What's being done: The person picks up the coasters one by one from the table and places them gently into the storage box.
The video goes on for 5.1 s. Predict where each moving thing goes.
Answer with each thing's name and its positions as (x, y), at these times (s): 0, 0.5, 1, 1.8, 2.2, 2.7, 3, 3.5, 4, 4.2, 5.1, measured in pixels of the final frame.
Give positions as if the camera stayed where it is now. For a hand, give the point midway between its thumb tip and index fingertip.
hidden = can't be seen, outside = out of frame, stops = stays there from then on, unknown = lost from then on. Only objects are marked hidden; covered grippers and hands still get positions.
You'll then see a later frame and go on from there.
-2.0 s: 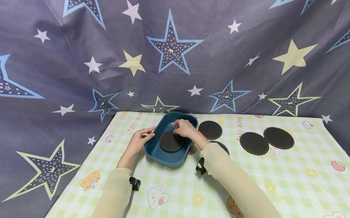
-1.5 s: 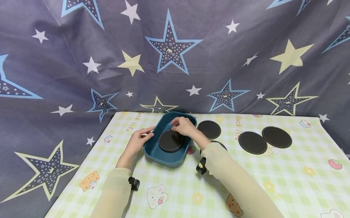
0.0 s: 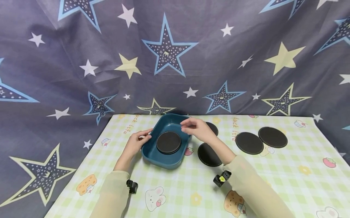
right hand: (177, 126) (191, 124) (209, 122) (246, 124) (265, 125) (275, 127) unknown

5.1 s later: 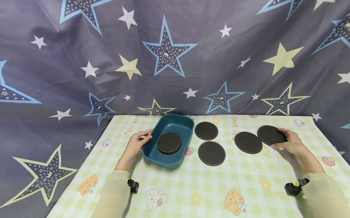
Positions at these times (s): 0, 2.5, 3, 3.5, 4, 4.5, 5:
round black coaster: (272, 136) hidden hidden (257, 130) (249, 131) (241, 131) (231, 131)

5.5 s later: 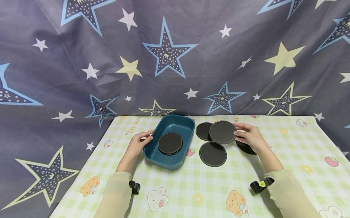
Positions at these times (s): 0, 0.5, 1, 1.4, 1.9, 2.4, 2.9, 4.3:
round black coaster: (223, 132) (215, 132) (210, 130) (205, 129) (197, 128) (187, 130) (175, 134) (170, 140)
right hand: (227, 127) (221, 127) (215, 125) (211, 124) (203, 123) (192, 123) (179, 126) (172, 131)

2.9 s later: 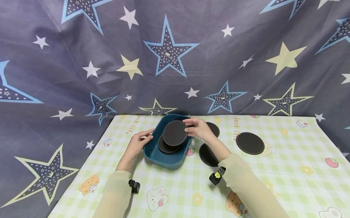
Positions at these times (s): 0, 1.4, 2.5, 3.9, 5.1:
round black coaster: (176, 133) (170, 140) stops
right hand: (180, 125) (172, 131) (171, 129) (190, 131) (216, 128)

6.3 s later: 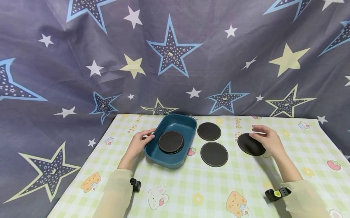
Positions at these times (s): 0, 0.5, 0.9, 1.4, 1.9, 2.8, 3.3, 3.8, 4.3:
round black coaster: (252, 144) (252, 144) (252, 144) (252, 144) (252, 144) (251, 141) (248, 138) (244, 136) (236, 135)
right hand: (245, 129) (251, 132) (251, 141) (249, 144) (248, 143) (255, 136) (249, 133) (246, 132) (239, 131)

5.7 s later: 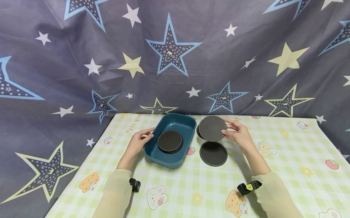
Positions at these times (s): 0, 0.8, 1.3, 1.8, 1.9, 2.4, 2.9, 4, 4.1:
round black coaster: (213, 128) (198, 128) (188, 130) (178, 133) (176, 134) (172, 137) (169, 140) stops
right hand: (218, 125) (203, 124) (193, 125) (183, 127) (181, 127) (176, 129) (175, 129) (186, 131) (189, 131)

